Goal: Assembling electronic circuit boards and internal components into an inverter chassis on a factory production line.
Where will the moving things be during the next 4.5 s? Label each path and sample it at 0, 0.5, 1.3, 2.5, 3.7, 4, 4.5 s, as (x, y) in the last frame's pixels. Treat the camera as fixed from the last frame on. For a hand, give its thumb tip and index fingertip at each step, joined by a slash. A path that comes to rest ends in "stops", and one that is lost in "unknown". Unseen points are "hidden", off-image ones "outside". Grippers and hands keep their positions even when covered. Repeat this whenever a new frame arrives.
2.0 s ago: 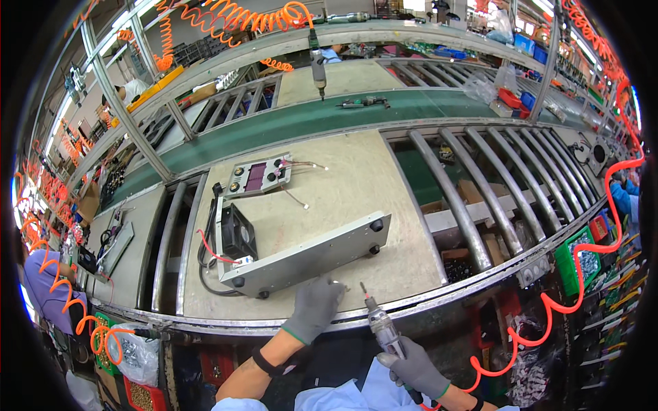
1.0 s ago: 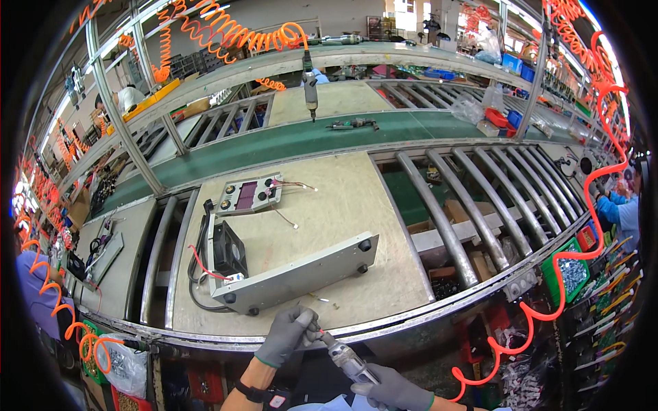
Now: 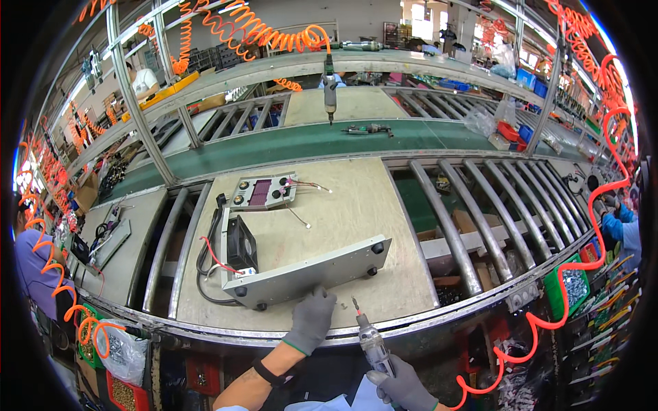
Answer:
silver pneumatic screwdriver: (375, 350) (354, 350) (310, 345) (298, 345) (379, 346) (382, 350) (361, 365)
left hand: (327, 306)/(330, 302) (312, 310)/(313, 304) (270, 261)/(270, 265) (274, 270)/(275, 273) (333, 318)/(334, 312) (348, 308)/(346, 306) (327, 312)/(330, 320)
right hand: (371, 375)/(373, 361) (349, 376)/(352, 365) (303, 367)/(313, 364) (296, 361)/(298, 368) (375, 369)/(381, 369) (378, 373)/(383, 371) (357, 390)/(365, 380)

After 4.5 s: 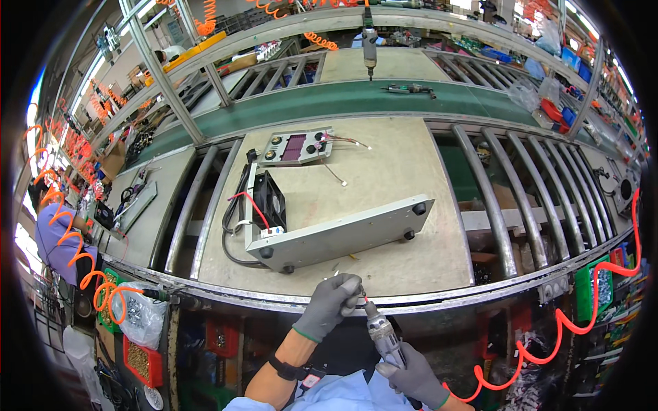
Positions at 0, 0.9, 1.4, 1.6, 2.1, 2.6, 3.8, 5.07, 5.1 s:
silver pneumatic screwdriver: (386, 340) (372, 350) (391, 316) (396, 308) (394, 303) (387, 300) (381, 304) (382, 333) (382, 333)
left hand: (357, 279)/(360, 288) (331, 294)/(341, 301) (328, 281)/(326, 276) (329, 261)/(332, 254) (357, 192)/(356, 197) (361, 230)/(360, 232) (359, 236)/(358, 237) (357, 272)/(358, 278) (356, 272)/(357, 279)
right hand: (378, 368)/(387, 357) (369, 376)/(372, 370) (385, 340)/(391, 337) (388, 328)/(394, 328) (387, 322)/(392, 325) (380, 320)/(383, 320) (372, 323)/(376, 328) (375, 361)/(382, 346) (375, 361)/(382, 346)

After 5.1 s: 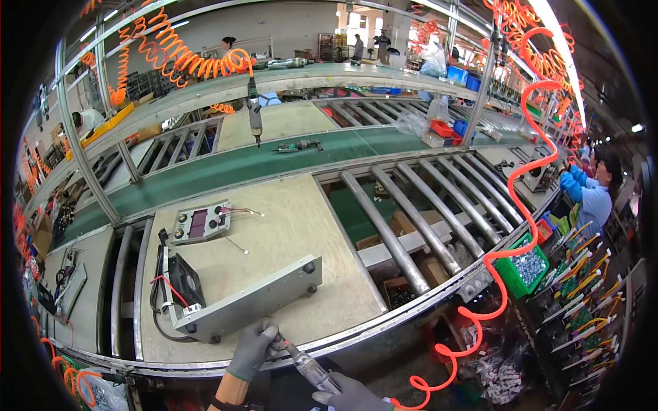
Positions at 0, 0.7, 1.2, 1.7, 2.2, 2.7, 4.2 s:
silver pneumatic screwdriver: (315, 374) (311, 377) (307, 382) (307, 382) (305, 372) (277, 369) (269, 370)
left hand: (274, 328)/(277, 334) (267, 334)/(272, 341) (259, 340)/(265, 344) (263, 345)/(271, 347) (256, 338)/(250, 335) (195, 294)/(202, 292) (234, 315)/(234, 314)
right hand: (317, 398)/(320, 385) (316, 401)/(315, 387) (313, 403)/(319, 397) (312, 405)/(317, 401) (307, 394)/(314, 388) (277, 391)/(283, 387) (271, 388)/(272, 384)

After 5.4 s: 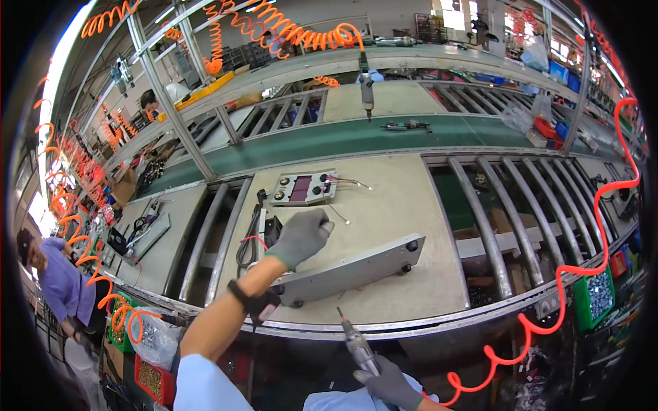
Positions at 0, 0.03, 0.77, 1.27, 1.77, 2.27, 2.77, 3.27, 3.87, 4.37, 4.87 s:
silver pneumatic screwdriver: (362, 352) (368, 356) hidden hidden hidden hidden hidden (538, 317) (539, 326) (471, 364) (409, 325)
gray metal chassis with fan: (342, 274) (342, 274) (342, 274) (342, 274) (342, 274) (331, 273) (312, 286) (336, 282) (336, 282) (336, 282) (308, 292)
control panel with purple display: (302, 189) (302, 189) (302, 189) (302, 189) (302, 189) (302, 189) (299, 187) (290, 190) (406, 188) (403, 229) (386, 238)
left hand: (330, 240)/(324, 240) (330, 239)/(325, 239) (333, 314)/(332, 309) (225, 353)/(219, 353) (155, 355)/(153, 348) (256, 276)/(247, 261) (285, 203)/(274, 203) (282, 212)/(281, 208) (413, 189)/(408, 197) (407, 216)/(404, 227) (363, 284)/(345, 279)
right hand: (353, 372)/(359, 365) (363, 377)/(368, 368) (526, 346)/(544, 338) unknown

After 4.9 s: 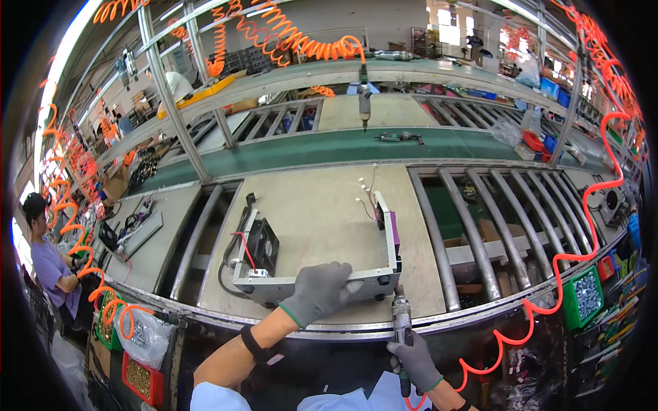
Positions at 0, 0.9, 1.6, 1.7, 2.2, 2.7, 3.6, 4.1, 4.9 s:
silver pneumatic screwdriver: (402, 325) (393, 320) (372, 326) (366, 331) (350, 332) (373, 331) (473, 343) (477, 321) (483, 324)
gray metal chassis with fan: (308, 288) (291, 288) (256, 290) (256, 290) (256, 290) (280, 286) (296, 284) (292, 284) (287, 285)
control panel with purple display: (389, 229) (389, 229) (344, 238) (344, 240) (320, 243) (320, 243) (342, 237) stops
left hand: (359, 283)/(341, 279) (329, 297)/(312, 279) (354, 246)/(343, 246) (351, 247)/(340, 243) (307, 257)/(294, 251) (325, 259)/(313, 272) (367, 272)/(359, 240) (366, 274)/(358, 241) (420, 325)/(419, 319)
right hand: (390, 345)/(397, 342) (383, 341)/(390, 339) (362, 348)/(370, 343) (356, 353)/(362, 346) (341, 354)/(347, 347) (361, 350)/(370, 347) (493, 359)/(488, 336) (501, 327)/(494, 314) (511, 334)/(502, 316)

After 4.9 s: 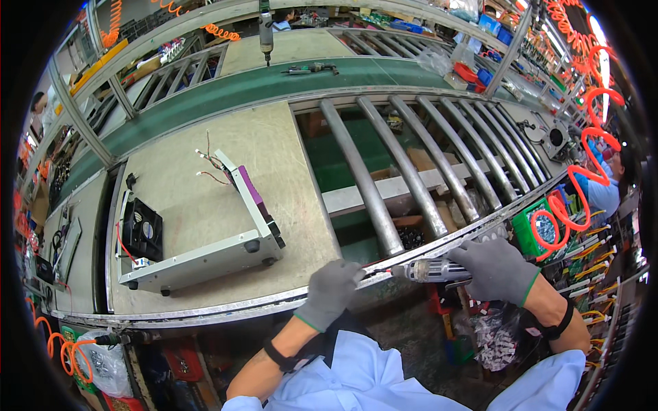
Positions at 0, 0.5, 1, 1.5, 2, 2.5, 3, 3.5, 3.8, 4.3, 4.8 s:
silver pneumatic screwdriver: (437, 270) (430, 269) (431, 277) (379, 305) (336, 319) (320, 308) (316, 308) (322, 304) (319, 302) (331, 311) (333, 322)
control panel with purple display: (250, 195) (250, 195) (250, 195) (250, 195) (250, 195) (250, 195) (258, 186) (268, 178) stops
left hand: (362, 277)/(359, 270) (326, 273)/(339, 269) (356, 274)/(369, 273) (302, 268)/(312, 269) (284, 287)/(293, 294) (251, 242)/(236, 231) (262, 248)/(261, 237) (270, 243)/(272, 234) (267, 243)/(267, 235) (220, 211)/(227, 189) (277, 266)/(291, 273)
right hand: (472, 279)/(458, 260) (460, 275)/(450, 261) (462, 290)/(451, 269) (396, 324)/(391, 300) (334, 357)/(338, 338) (319, 339)/(325, 322) (308, 334)/(319, 325) (312, 331)/(324, 321) (311, 329)/(322, 319) (327, 342)/(337, 329) (334, 351)/(345, 335)

